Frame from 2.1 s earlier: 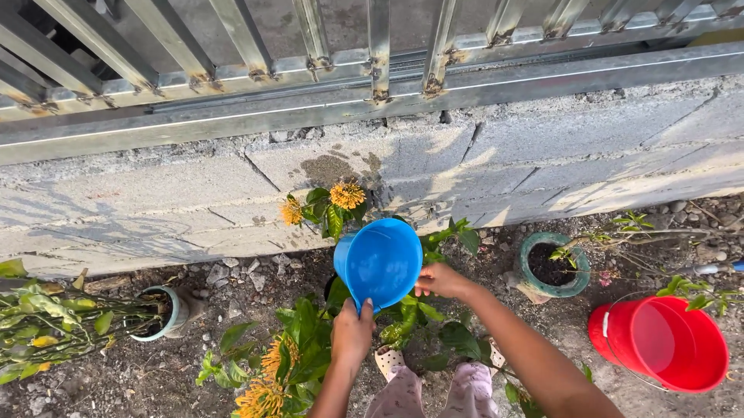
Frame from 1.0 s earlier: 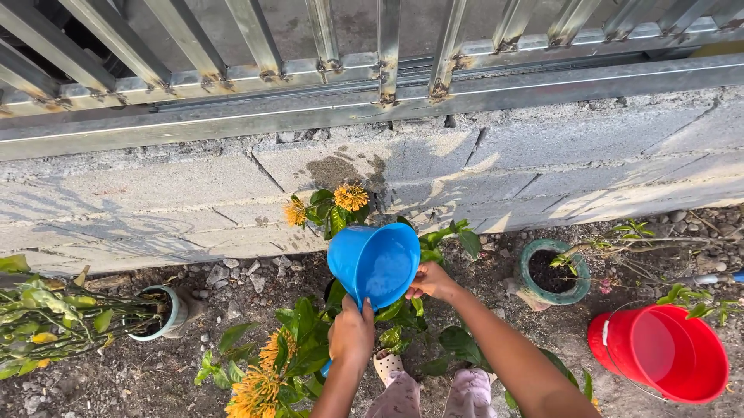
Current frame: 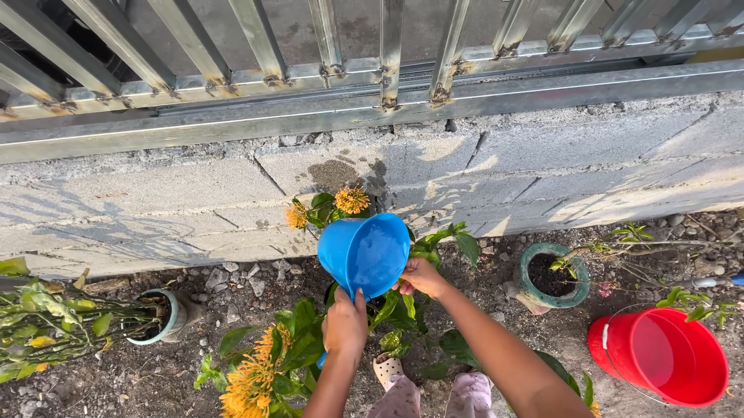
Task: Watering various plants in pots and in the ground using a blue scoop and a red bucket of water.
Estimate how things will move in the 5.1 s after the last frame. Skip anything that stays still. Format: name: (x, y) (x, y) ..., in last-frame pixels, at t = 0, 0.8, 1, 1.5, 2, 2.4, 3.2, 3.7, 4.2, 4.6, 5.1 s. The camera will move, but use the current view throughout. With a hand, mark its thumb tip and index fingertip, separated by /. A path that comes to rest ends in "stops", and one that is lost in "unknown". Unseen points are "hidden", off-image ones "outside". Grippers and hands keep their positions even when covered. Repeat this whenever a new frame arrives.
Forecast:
blue plastic water scoop: (365, 258) (375, 262) (391, 267) (400, 280) (390, 287) (386, 282) (376, 277) (377, 271) (424, 305) (443, 336) (427, 328)
left hand: (358, 291)/(351, 301) (369, 300)/(371, 316) (384, 307)/(387, 322) (391, 318)/(391, 330) (378, 319)/(367, 320) (373, 316)/(364, 322) (365, 312)/(354, 317) (364, 310)/(368, 329) (415, 351)/(411, 364) (443, 383)/(412, 359) (432, 370)/(398, 355)
right hand: (391, 274)/(392, 278) (441, 275)/(434, 272) (469, 299)/(466, 298) (418, 306)/(421, 319) (415, 309)/(413, 310) (405, 303)/(409, 300) (403, 299)/(404, 293) (414, 287)/(416, 292) (499, 340)/(486, 338) (460, 351)/(462, 330) (448, 331)/(451, 325)

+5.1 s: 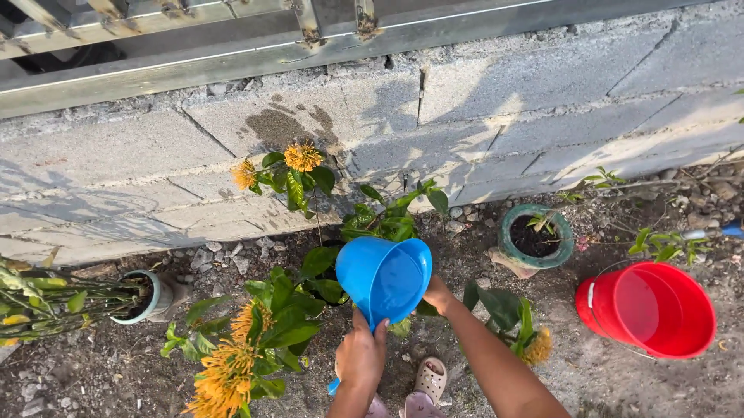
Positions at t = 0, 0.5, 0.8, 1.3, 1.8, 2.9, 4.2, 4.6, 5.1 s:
blue plastic water scoop: (384, 281) (382, 274) (363, 267) (360, 277) (362, 282) (383, 293) (391, 285) (381, 288) (379, 286)
left hand: (387, 321)/(354, 309) (376, 317)/(362, 307) (359, 311)/(355, 318) (356, 321)/(354, 326) (360, 328)/(357, 333) (381, 332)/(356, 322) (389, 328)/(368, 322) (383, 332)/(352, 313) (371, 329)/(370, 340)
right hand: (419, 290)/(421, 284) (420, 280)/(422, 290) (417, 284)/(424, 265) (428, 275)/(430, 267) (442, 318)/(454, 261) (412, 301)/(418, 305) (417, 292)/(416, 279) (418, 292)/(412, 286) (447, 290)/(446, 270)

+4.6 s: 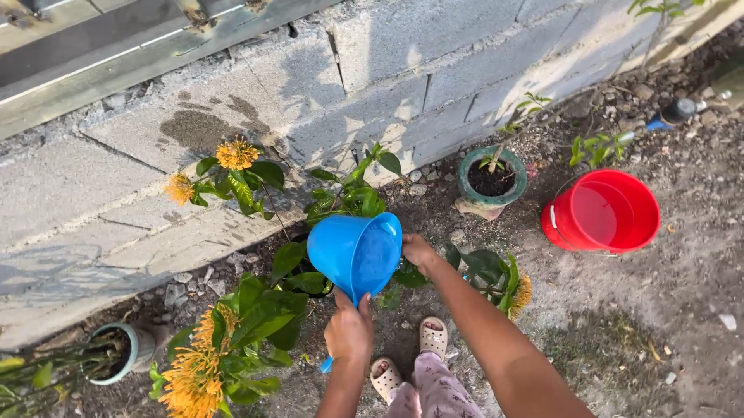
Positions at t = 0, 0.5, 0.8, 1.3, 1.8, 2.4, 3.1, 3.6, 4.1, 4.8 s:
blue plastic water scoop: (355, 257) (349, 254) (381, 244) (409, 238) (411, 241) (410, 221) (414, 238) (411, 247) (401, 255) (436, 248)
left hand: (368, 297)/(334, 289) (353, 295)/(354, 306) (384, 286)/(383, 300) (412, 277)/(395, 275) (420, 276)/(391, 273) (414, 258)/(403, 265) (420, 275)/(397, 271) (416, 286)/(405, 293) (409, 294)/(393, 292) (438, 289)/(413, 281)
right hand: (393, 253)/(386, 249) (416, 240)/(411, 223) (464, 243)/(461, 244) (438, 274)/(431, 261) (436, 244)/(432, 245) (434, 230)/(427, 228) (435, 252)/(438, 251) (445, 222)/(447, 238) (438, 247)/(445, 258) (490, 268)/(491, 267)

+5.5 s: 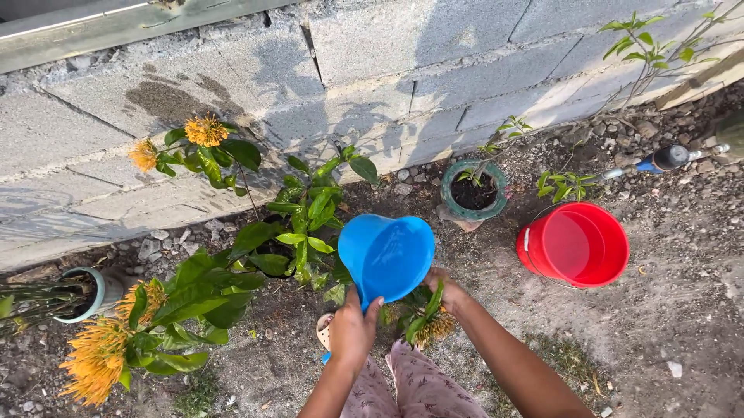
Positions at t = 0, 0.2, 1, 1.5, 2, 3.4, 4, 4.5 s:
blue plastic water scoop: (386, 258) (373, 249) (350, 244) (350, 244) (352, 242) (374, 257) (368, 249) (372, 238)
left hand: (380, 300)/(362, 290) (370, 293)/(362, 294) (351, 289)/(345, 290) (349, 288)/(344, 289) (351, 288)/(345, 286) (371, 303)/(342, 285) (366, 293)/(344, 279) (371, 282)/(341, 269)
right hand: (416, 277)/(413, 280) (419, 260)/(415, 264) (423, 223)/(421, 218) (423, 213)/(424, 211) (431, 251)/(426, 234) (413, 292)/(403, 282) (407, 274)/(403, 264) (405, 255)/(435, 240)

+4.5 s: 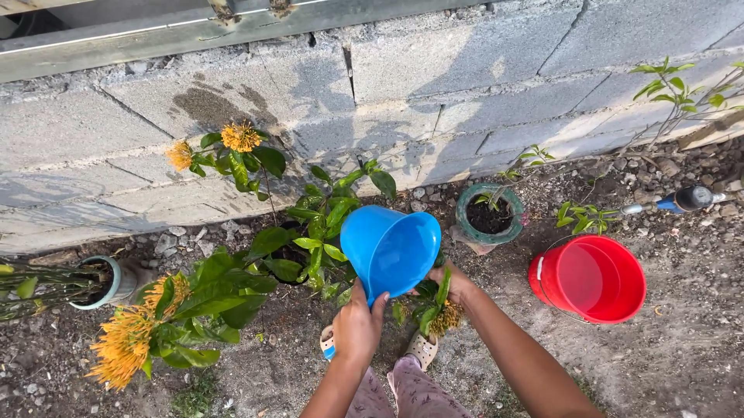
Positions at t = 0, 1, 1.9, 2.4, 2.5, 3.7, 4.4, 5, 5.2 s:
blue plastic water scoop: (389, 252) (337, 258) (370, 251) (366, 237) (360, 234) (320, 252) (327, 271) (324, 269) (319, 303)
left hand: (386, 295)/(357, 279) (327, 299)/(322, 305) (355, 286)/(336, 262) (349, 274)/(347, 272) (344, 271)/(343, 271) (307, 292)/(304, 301) (310, 315)/(292, 289) (304, 312)/(303, 314) (291, 346)/(286, 352)
right hand: (420, 272)/(450, 260) (509, 294)/(505, 292) (403, 271)/(394, 268) (403, 269)/(405, 278) (407, 269)/(409, 277) (407, 302)/(404, 304) (350, 302)/(357, 301) (381, 263)/(375, 266) (366, 297)/(367, 274)

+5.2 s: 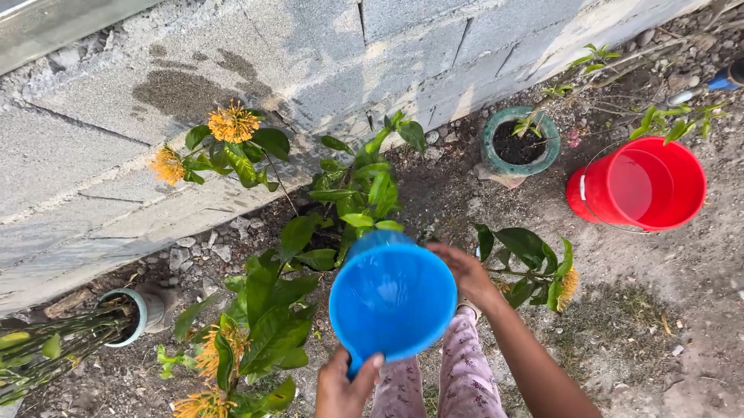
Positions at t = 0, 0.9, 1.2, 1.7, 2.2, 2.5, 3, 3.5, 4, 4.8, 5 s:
blue plastic water scoop: (392, 300) (373, 302) (369, 297) (348, 317) (360, 304) (344, 321) (355, 337) (351, 325) (341, 314) (335, 291) (336, 289)
left hand: (379, 358)/(372, 364) (380, 349)/(350, 331) (375, 344)/(348, 329) (357, 367)/(324, 351) (358, 354)/(346, 341) (346, 372)/(345, 378) (359, 389)/(344, 380) (358, 375)/(326, 357) (344, 367)/(344, 370) (352, 346)/(330, 322) (353, 343)/(329, 323)
right hand: (435, 276)/(428, 248) (402, 266)/(402, 266) (400, 264)/(404, 270) (410, 261)/(394, 269) (389, 285)/(400, 276) (408, 276)/(400, 282) (400, 295)/(399, 289) (387, 296)/(389, 297) (387, 321)/(386, 324) (357, 241)/(356, 228) (358, 246)/(358, 232)

